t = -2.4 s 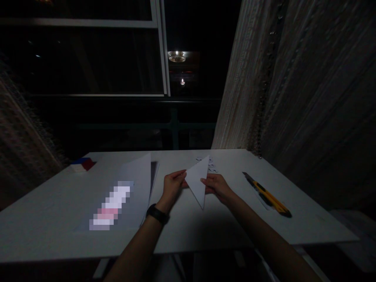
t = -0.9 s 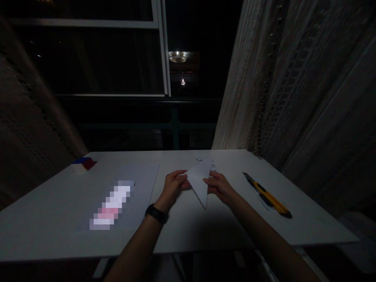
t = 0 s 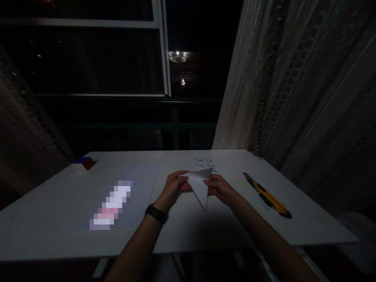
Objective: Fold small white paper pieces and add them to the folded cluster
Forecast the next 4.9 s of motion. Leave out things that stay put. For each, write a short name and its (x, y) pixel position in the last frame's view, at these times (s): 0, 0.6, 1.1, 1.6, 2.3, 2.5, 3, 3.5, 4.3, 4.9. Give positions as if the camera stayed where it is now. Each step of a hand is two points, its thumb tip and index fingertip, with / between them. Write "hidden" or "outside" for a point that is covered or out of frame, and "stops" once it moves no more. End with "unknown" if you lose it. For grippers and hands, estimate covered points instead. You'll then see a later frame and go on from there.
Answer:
white folded paper triangle: (199, 183) (199, 181) (198, 189) (200, 177) (199, 174) (198, 174) (204, 182) stops
left hand: (189, 178)/(189, 173) (189, 177)/(188, 173) (188, 178)/(189, 173) (189, 174)/(188, 168) (195, 179)/(193, 183) (193, 178)/(190, 180) (196, 182)/(195, 182) (194, 178)/(191, 174) stops
right hand: (204, 182)/(201, 180) (204, 181)/(200, 176) (204, 185)/(198, 178) (207, 179)/(202, 171) (206, 179)/(201, 170) (202, 181)/(201, 169) (205, 180)/(207, 166) (203, 179)/(208, 165) (202, 181)/(204, 167) (201, 181)/(204, 167)

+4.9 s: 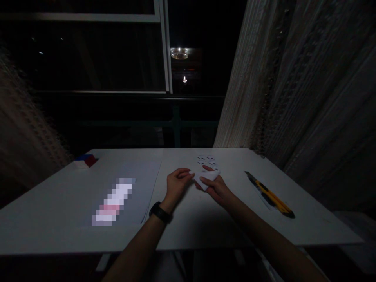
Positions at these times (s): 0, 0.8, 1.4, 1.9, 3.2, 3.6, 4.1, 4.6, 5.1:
right hand: (203, 179)/(206, 165) (203, 179)/(206, 165) (203, 179)/(207, 165) (199, 181)/(202, 173) stops

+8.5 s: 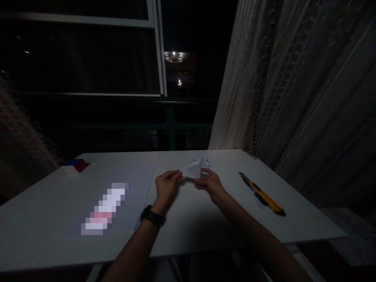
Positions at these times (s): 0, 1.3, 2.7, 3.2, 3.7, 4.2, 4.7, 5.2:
left hand: (182, 173)/(180, 172) (183, 173)/(180, 172) (183, 174)/(181, 173) (184, 175)/(182, 173) (183, 175)/(181, 173) (185, 175)/(183, 174) (189, 177)/(185, 171) (189, 177)/(187, 173)

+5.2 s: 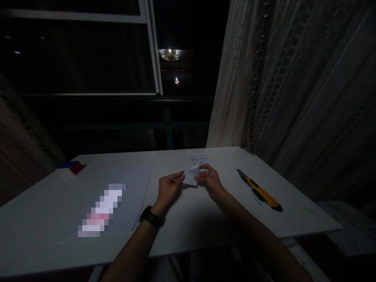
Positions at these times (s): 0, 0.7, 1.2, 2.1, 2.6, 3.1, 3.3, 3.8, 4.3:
left hand: (186, 176)/(184, 172) (187, 177)/(185, 173) (187, 178)/(186, 174) (187, 179)/(186, 174) (187, 179)/(187, 175) (188, 180)/(187, 175) (188, 180)/(187, 176) (190, 180)/(188, 175) (191, 182)/(190, 178)
right hand: (195, 179)/(200, 169) (196, 175)/(201, 167) (198, 173)/(202, 166) (200, 170)/(205, 164) (203, 169)/(207, 164) (205, 170)/(209, 164) (208, 168)/(212, 163) (204, 166)/(206, 170) (196, 172)/(200, 178)

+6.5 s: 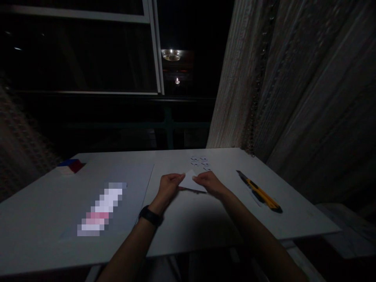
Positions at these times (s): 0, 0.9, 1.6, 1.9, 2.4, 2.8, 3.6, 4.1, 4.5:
white folded paper triangle: (191, 181) (206, 167) (181, 178) (190, 177) (186, 181) (185, 181) (184, 175) stops
left hand: (186, 175)/(186, 179) (183, 175)/(183, 184) (178, 171)/(178, 176) (182, 174)/(183, 173) (181, 172)/(181, 178) (180, 171)/(180, 179) (179, 171)/(183, 177) (178, 170)/(185, 174) (177, 170)/(184, 173)
right hand: (195, 177)/(196, 185) (210, 164)/(212, 171) (201, 172)/(204, 178) (206, 163)/(202, 173) (193, 179)/(192, 183) (193, 183)/(189, 178) (193, 177)/(194, 176) (188, 189)/(190, 177) (189, 186)/(190, 176)

